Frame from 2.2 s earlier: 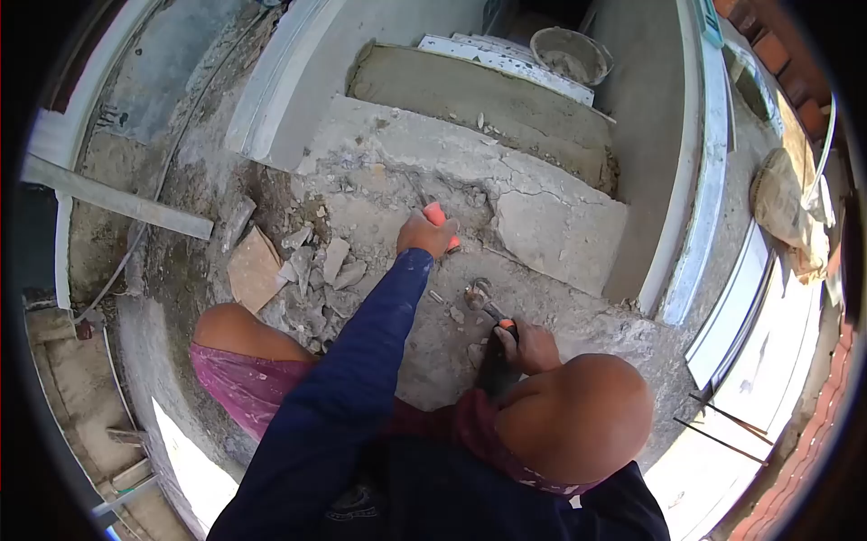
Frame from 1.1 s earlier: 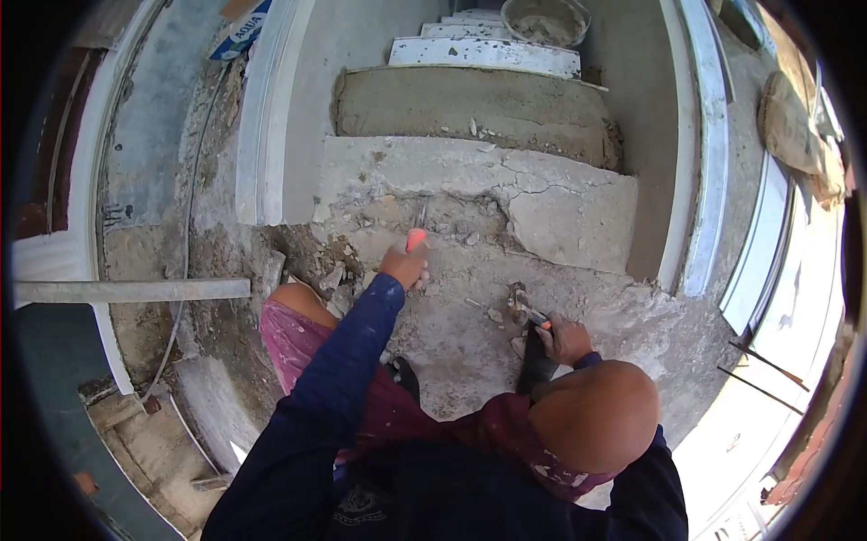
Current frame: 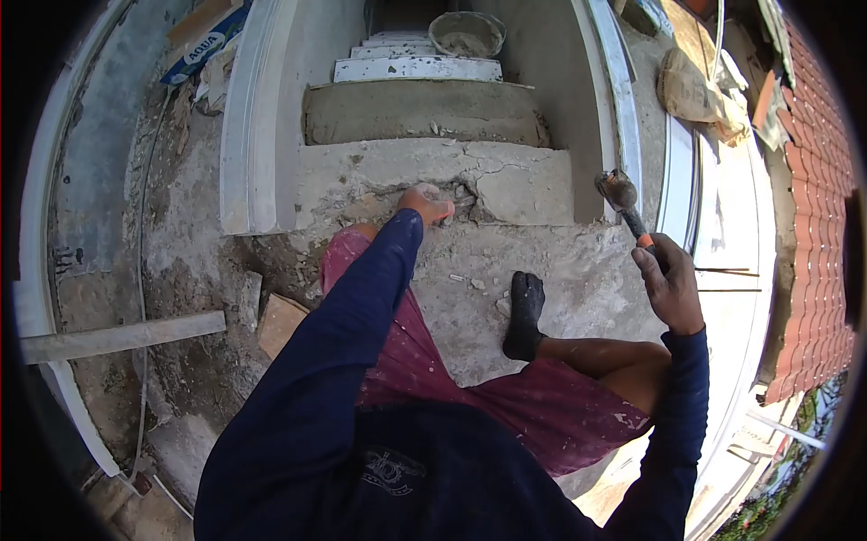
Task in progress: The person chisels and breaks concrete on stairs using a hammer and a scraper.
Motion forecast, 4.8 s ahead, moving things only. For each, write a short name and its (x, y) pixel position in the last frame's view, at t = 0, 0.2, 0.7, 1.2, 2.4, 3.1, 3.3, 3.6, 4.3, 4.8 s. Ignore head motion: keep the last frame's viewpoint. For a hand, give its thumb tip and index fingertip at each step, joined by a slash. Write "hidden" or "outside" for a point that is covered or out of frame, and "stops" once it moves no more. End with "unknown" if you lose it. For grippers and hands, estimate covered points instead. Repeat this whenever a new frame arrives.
hammer with orange and black handle: (646, 243) (609, 234) (358, 160) (340, 179) (583, 309) (562, 317) stops
chisel with orange grip: (442, 208) (437, 194) (434, 204) (438, 206) (443, 208) (434, 202) (443, 205) (447, 213) (456, 237) (463, 260)
large flat concrete slab piece: (505, 197) (505, 197) (505, 197) (505, 197) (505, 197) (505, 197) (505, 197) (505, 197) (514, 196) (371, 216)
left hand: (450, 205)/(433, 198) (432, 182)/(428, 185) (428, 195)/(432, 201) (432, 200)/(437, 201) (451, 210)/(421, 211) (457, 208)/(424, 208) (464, 211)/(432, 209) (469, 218)/(435, 211) (510, 200)/(476, 199) (336, 227)/(311, 216)
right hand: (637, 250)/(644, 244) (594, 247)/(602, 238) (346, 184)/(332, 160) (336, 199)/(323, 188) (590, 313)/(589, 303) (543, 271)/(542, 274) (539, 264)/(538, 271) (535, 257)/(533, 269) (533, 270)/(532, 281) (536, 281)/(534, 292)

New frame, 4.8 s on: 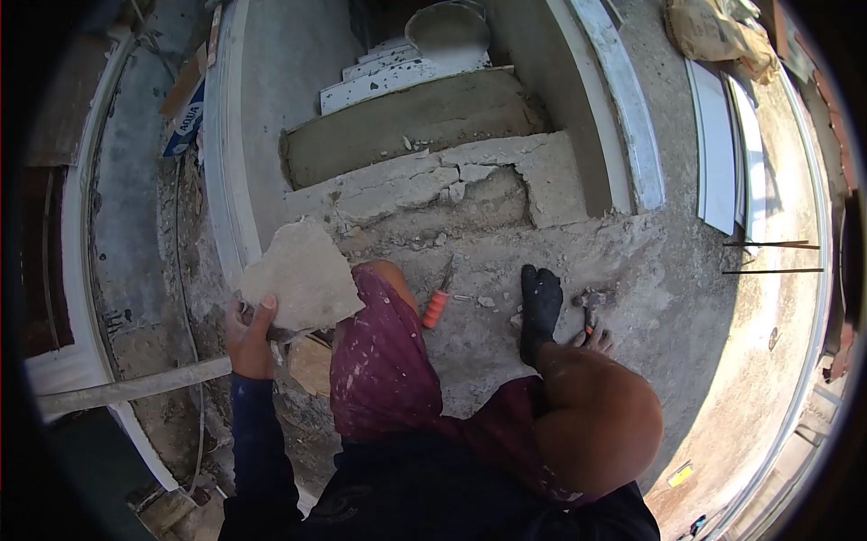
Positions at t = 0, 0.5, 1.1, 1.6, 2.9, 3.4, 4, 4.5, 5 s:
chisel with orange grip: (439, 300) (439, 300) (439, 300) (439, 300) (439, 300) (439, 300) (439, 300) (439, 300) (443, 265)
large flat concrete slab piece: (301, 277) (319, 414) hidden hidden hidden hidden hidden hidden hidden
long broken concrete chunk: (396, 193) (396, 193) (396, 193) (393, 201) (328, 391) hidden hidden hidden hidden
left hand: (269, 296)/(261, 282) (302, 391)/(288, 372) (470, 194)/(476, 170) (467, 206)/(477, 182) (331, 394)/(319, 372) (466, 240)/(468, 213) (403, 248)/(401, 221) (361, 249)/(348, 228) (432, 288)/(426, 287)
right hand: (540, 297)/(544, 307) (551, 309)/(554, 318) (561, 317)/(563, 325) (567, 317)/(569, 326) (562, 325)/(566, 332) (566, 338)/(568, 345) (562, 336)/(565, 341) (575, 348)/(577, 353) (598, 401)/(597, 406)

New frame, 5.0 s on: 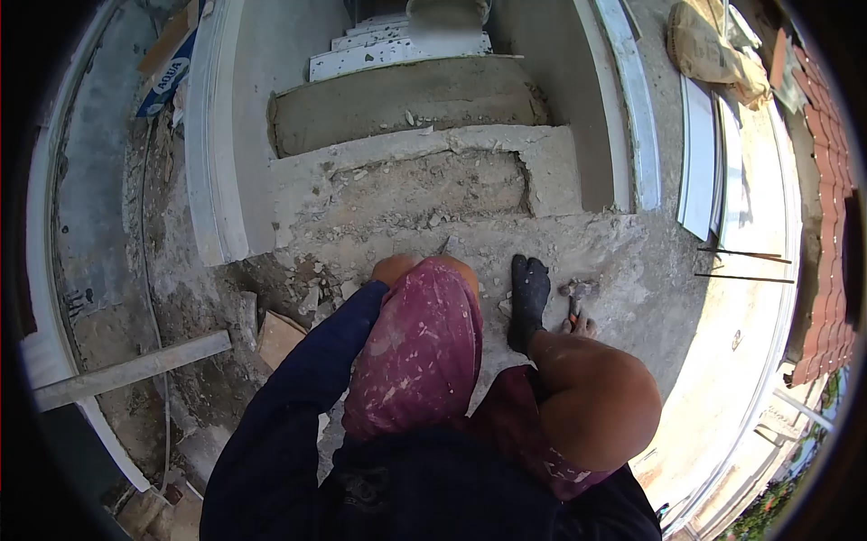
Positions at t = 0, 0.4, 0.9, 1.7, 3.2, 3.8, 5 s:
hammer with orange and black handle: (574, 315) (574, 317) (552, 289) (504, 233) (512, 194) (442, 223) (462, 214)
chisel with orange grip: (443, 248) (377, 251) (316, 282) (368, 185) (371, 175) (366, 175) (374, 167)
left hand: (423, 270)/(415, 270) (394, 236)/(388, 237) (329, 248)/(340, 249) (371, 172)/(372, 171) (370, 165)/(373, 164) (382, 180)/(351, 167) (385, 169)/(387, 149)
right hand: (582, 387)/(581, 392) (585, 388)/(584, 392) (572, 311)/(573, 315) (485, 230)/(488, 239) (502, 175)/(489, 186) (425, 207)/(429, 219) (449, 195)/(446, 210)

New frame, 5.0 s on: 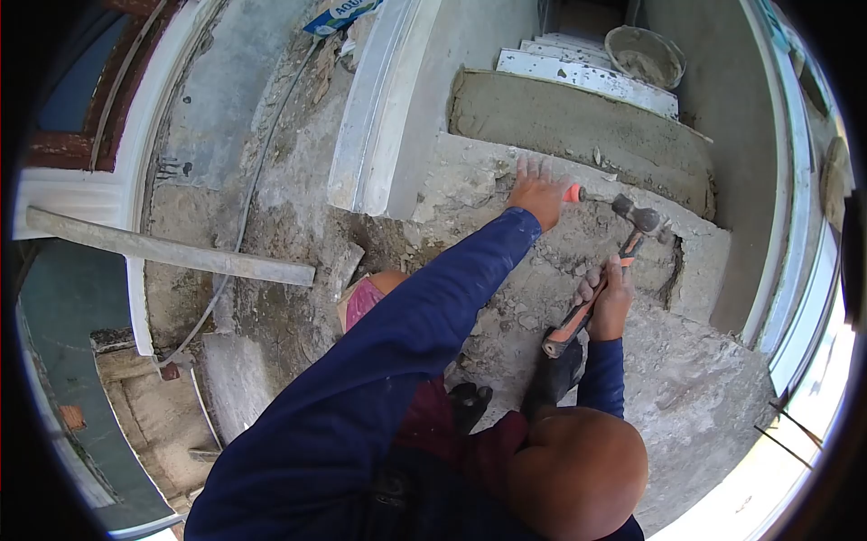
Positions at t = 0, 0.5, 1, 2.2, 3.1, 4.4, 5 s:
hammer with orange and black handle: (608, 276) (638, 261) (648, 270) (640, 271) (602, 272) (591, 281) (584, 281)
chisel with orange grip: (558, 192) (558, 193) (560, 196) (560, 198) (561, 202) (550, 214) (555, 215)
left hand: (558, 196)/(565, 176) (563, 201)/(564, 179) (564, 202)/(566, 179) (564, 210)/(562, 185) (563, 207)/(562, 189) (567, 227)/(556, 210) (566, 231)/(561, 205)
right hand: (615, 256)/(607, 269) (651, 245)/(636, 254) (658, 246)/(643, 253) (648, 250)/(636, 260) (608, 251)/(597, 262) (588, 266)/(582, 277) (583, 262)/(580, 276)

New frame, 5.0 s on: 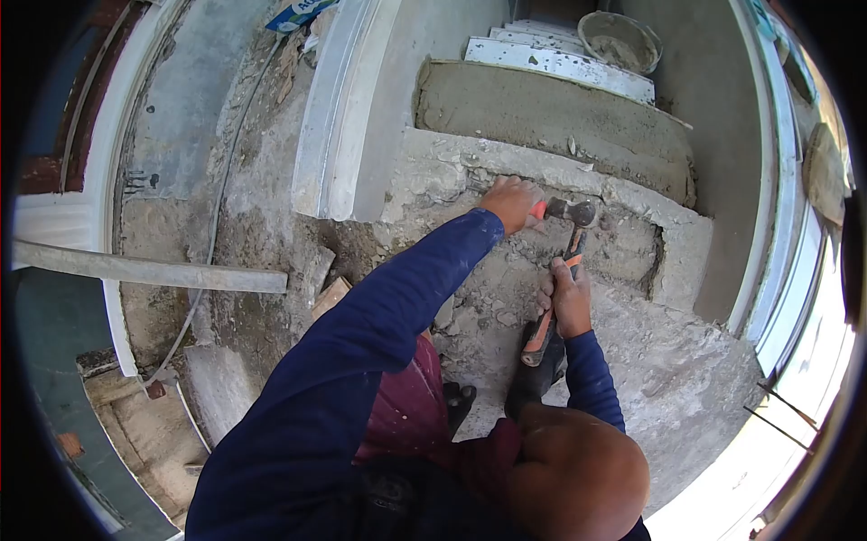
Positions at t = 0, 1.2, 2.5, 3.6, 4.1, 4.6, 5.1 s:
hammer with orange and black handle: (562, 277) (572, 285) (588, 287) (615, 286) (681, 168) (690, 161) (677, 201)
chisel with orange grip: (530, 207) (504, 297) (481, 254) (480, 161) (501, 161) stops
left hand: (542, 224)/(535, 198) (466, 197)/(456, 145) (478, 271)/(484, 246) (493, 174)/(479, 147) (507, 179)/(504, 165) (512, 181)/(511, 165) (511, 185)/(513, 169)
right hand: (561, 257)/(558, 272) (559, 289)/(580, 278) (577, 299)/(596, 284) (605, 273)/(608, 281) (675, 115)/(658, 113) (671, 103)/(662, 129) (665, 166)/(654, 183)

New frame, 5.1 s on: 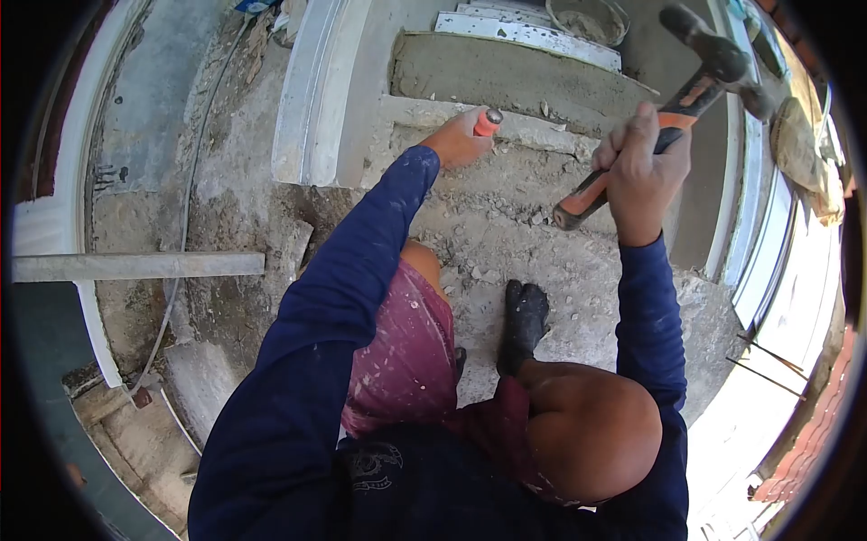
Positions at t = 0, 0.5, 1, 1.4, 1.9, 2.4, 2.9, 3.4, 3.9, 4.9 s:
hammer with orange and black handle: (654, 139) (643, 152) (608, 153) (623, 226) (720, 204) (693, 188) (636, 207) (640, 213) (670, 193) (626, 213)
chisel with orange grip: (484, 126) (481, 128) (481, 130) (506, 109) (562, 135) (565, 140) (569, 146) stops
left hand: (490, 143)/(491, 129) (490, 146)/(488, 130) (488, 145)/(488, 131) (526, 126)/(518, 117) (572, 155)/(566, 138) (575, 161)/(569, 139) (576, 164)/(570, 141) (574, 164)/(566, 139) stops
right hand: (642, 109)/(633, 126) (624, 121)/(619, 130) (587, 134)/(590, 147) (612, 203)/(615, 224) (742, 172)/(722, 182) (704, 155)/(689, 170) (632, 172)/(631, 190) (632, 182)/(630, 199) (675, 162)/(666, 182) (616, 186)/(615, 204)

